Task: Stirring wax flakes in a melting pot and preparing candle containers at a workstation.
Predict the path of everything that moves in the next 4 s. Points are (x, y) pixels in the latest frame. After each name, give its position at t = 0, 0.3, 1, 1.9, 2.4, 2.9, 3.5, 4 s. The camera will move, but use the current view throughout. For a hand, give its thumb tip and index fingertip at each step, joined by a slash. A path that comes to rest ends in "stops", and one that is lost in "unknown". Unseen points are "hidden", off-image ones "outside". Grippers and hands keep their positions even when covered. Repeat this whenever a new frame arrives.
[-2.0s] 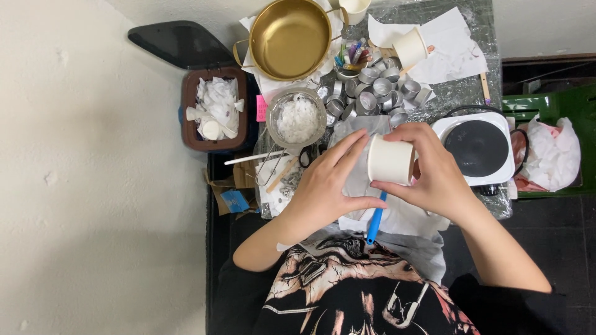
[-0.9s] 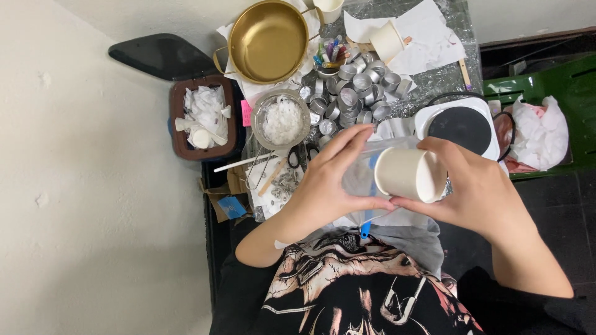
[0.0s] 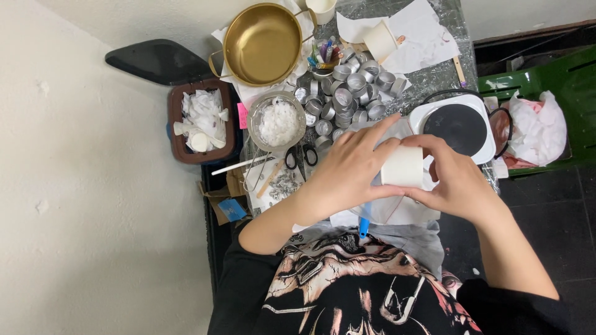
white paper cup: (402, 167) (407, 153) (394, 138) (393, 162) (381, 160) (374, 154) (358, 144) (337, 148)
clear zip bag of wax flakes: (380, 191) (372, 187) (350, 168) (383, 165) (368, 160) (356, 162) (345, 154) (345, 152)
left hand: (401, 194)/(396, 142) (411, 174)/(385, 140) (356, 137)/(364, 93) (381, 122)/(383, 109) (369, 116)/(376, 102) (354, 116)/(362, 104) (353, 167)/(337, 124) (352, 159)/(327, 105)
right hand: (402, 192)/(411, 146) (397, 187)/(420, 130) (388, 166)/(407, 127) (396, 189)/(389, 143) (381, 188)/(387, 136) (368, 187)/(371, 131) (345, 163)/(362, 119) (352, 166)/(336, 111)

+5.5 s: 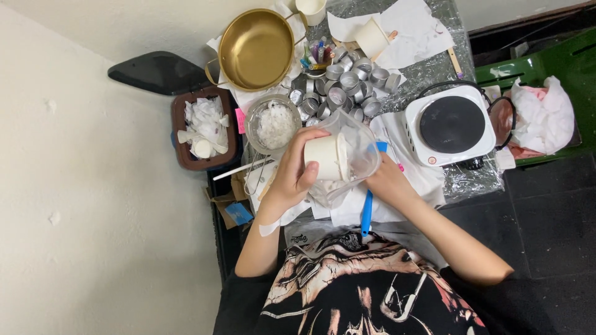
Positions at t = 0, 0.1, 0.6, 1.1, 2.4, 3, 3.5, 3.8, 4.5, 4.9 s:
white paper cup: (327, 158) (326, 157) (325, 158) (335, 166) (335, 169) (333, 165) (322, 163) (320, 161) (324, 167) (329, 166)
thin metal spatula: hidden hidden (376, 156) (380, 159) (376, 155) (373, 167) (361, 166) (364, 171) (374, 165) (366, 173)
left hand: (319, 162)/(322, 136) (317, 161)/(321, 135) (317, 159)/(321, 137) (329, 167)/(331, 143) (332, 172)/(332, 143) (326, 163)/(331, 139) (327, 176)/(321, 137) (324, 168)/(318, 136) (330, 180)/(324, 141) (334, 179)/(329, 141)
right hand: (363, 176)/(353, 164) (365, 179)/(355, 169) (402, 150)/(414, 149) (381, 157)/(390, 154) (391, 150)/(400, 155) (392, 162)/(400, 165) (373, 165)/(375, 169) (380, 170)/(387, 172) (391, 165)/(395, 169) (376, 172)/(380, 175)

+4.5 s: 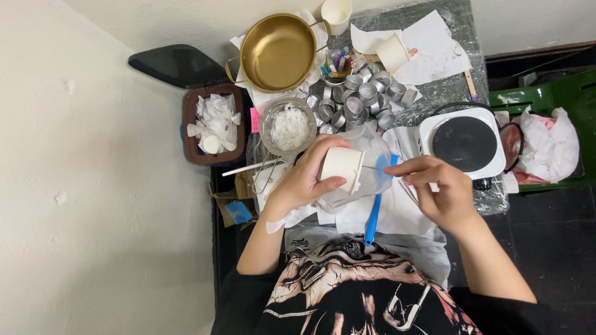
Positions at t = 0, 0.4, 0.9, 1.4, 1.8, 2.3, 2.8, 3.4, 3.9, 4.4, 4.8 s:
white paper cup: (342, 169) (346, 169) (343, 169) (340, 164) (344, 162) (342, 163) (347, 162) (339, 160) (339, 164) (334, 163) (331, 163)
thin metal spatula: (391, 171) (382, 178) (385, 179) (395, 184) (384, 190) (393, 179) (378, 182) (408, 172) (413, 176) (425, 173) (418, 180)
left hand: (347, 182)/(344, 144) (351, 181)/(348, 145) (346, 182)/(346, 145) (343, 169)/(338, 138) (346, 167)/(341, 137) (343, 167)/(338, 137) (351, 170)/(344, 138) (341, 164)/(335, 136) (344, 169)/(334, 140) (332, 161)/(331, 138) (329, 164)/(328, 141)
right hand: (407, 173)/(413, 176) (391, 179)/(397, 182) (401, 181)/(409, 185) (411, 177)/(392, 177) (388, 189)/(377, 193) (402, 180)/(389, 186) (386, 178)/(374, 179) (421, 166)/(406, 165) (437, 172)/(421, 172) (444, 167)/(427, 169) (437, 180)/(424, 182)

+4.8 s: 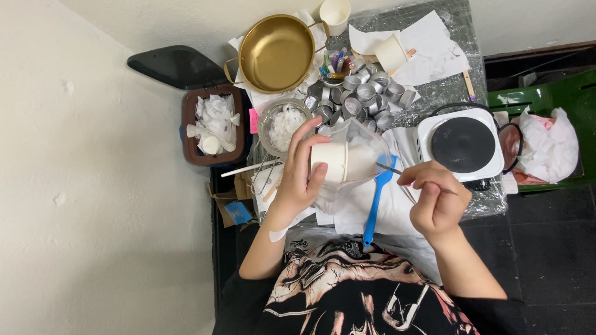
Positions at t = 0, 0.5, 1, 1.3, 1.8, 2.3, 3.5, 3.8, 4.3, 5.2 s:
white paper cup: (329, 163) (330, 165) (339, 170) (332, 155) (342, 134) (350, 86) hidden hidden (342, 36) (342, 36)
clear zip bag of wax flakes: (350, 165) (352, 166) (362, 171) (365, 173) (390, 180) (392, 181) (397, 166) (403, 165) (404, 160) (352, 169)
thin metal spatula: (416, 179) (455, 168) (423, 159) (429, 164) (463, 162) (473, 162) (463, 143) (468, 137) (468, 131) (420, 135)
white paper cup: (391, 54) (391, 54) (391, 54) (391, 54) (391, 54) (391, 54) (383, 25) (387, 18) (352, 23) (368, 7)
left hand: (327, 163)/(326, 140) (328, 165)/(330, 140) (352, 189)/(341, 141) (332, 181)/(331, 125) (339, 165)/(330, 113) (364, 106)/(338, 73) (376, 47)/(373, 15) (369, 44)/(381, 2) (390, 64)/(381, 20) (354, 110)/(359, 128)
right hand: (435, 179)/(422, 181) (484, 164)/(472, 173) (404, 155)/(430, 155) (409, 160)/(436, 159) (445, 156)/(476, 160) (456, 154)/(487, 159) (445, 141)/(473, 139) (451, 133)/(482, 132) (451, 127)/(480, 124) (407, 155)/(431, 144)

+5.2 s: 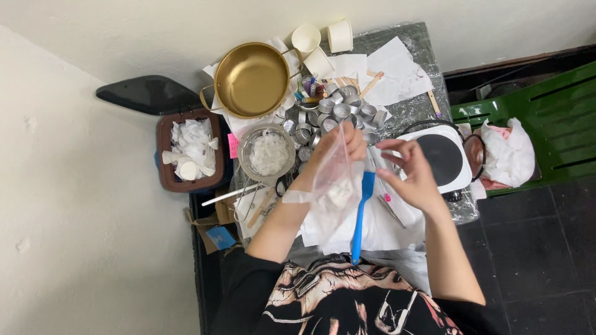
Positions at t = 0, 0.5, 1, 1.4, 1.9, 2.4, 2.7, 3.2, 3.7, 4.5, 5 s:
clear zip bag of wax flakes: (335, 186) (337, 145) (373, 100) (382, 102) (390, 101) (383, 106) (390, 108) (396, 111) (367, 94) (389, 88) (406, 87)
left hand: (333, 131)/(339, 147) (365, 67)/(363, 90) (355, 136)/(346, 110) (363, 133)/(359, 116) (357, 137)/(355, 122) (358, 134)/(356, 127) (358, 138)/(352, 119) (367, 157)/(363, 135) (346, 133)/(340, 117) (360, 159)/(344, 111) (348, 153)/(347, 139)
right hand: (385, 169)/(406, 158) (358, 185)/(363, 128) (373, 141)/(382, 112) (374, 139)/(384, 111) (386, 131)/(393, 106) (376, 143)/(386, 113) (375, 146)/(386, 119) (387, 137)/(399, 108) (378, 158)/(397, 118) (379, 151)/(402, 115) (409, 139)/(421, 112)

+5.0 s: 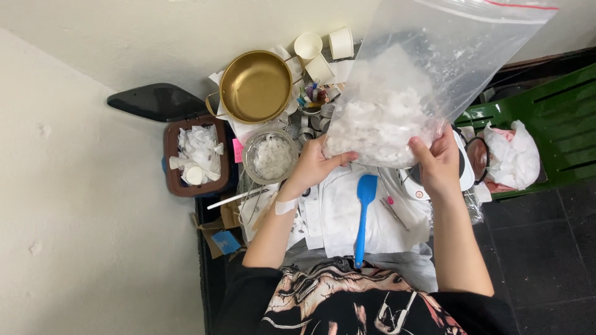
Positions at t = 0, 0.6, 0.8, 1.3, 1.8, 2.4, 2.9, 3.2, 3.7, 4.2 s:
clear zip bag of wax flakes: (410, 91) (395, 90) (392, 90) (409, 54) (414, 11) (400, 43) stops
thin metal spatula: hidden hidden hidden (481, 48) (464, 15) (498, 46) (398, 145) (402, 153) (373, 193) (351, 207)
left hand: (353, 157)/(352, 143) (358, 159)/(347, 128) (359, 155)/(349, 131) (357, 122)/(346, 102) (347, 164)/(357, 160) (332, 167)/(338, 160) (364, 164)/(372, 157) (378, 180)/(377, 169) (318, 193)/(311, 165) (267, 179)/(259, 172)
right hand: (413, 142)/(425, 116) (398, 156)/(423, 138) (418, 147)/(444, 141) (465, 5)/outside outside (497, 17)/(512, 24) (418, 116)/(393, 127) (422, 130)/(411, 135) (386, 199)/(384, 199) (347, 237)/(349, 218)

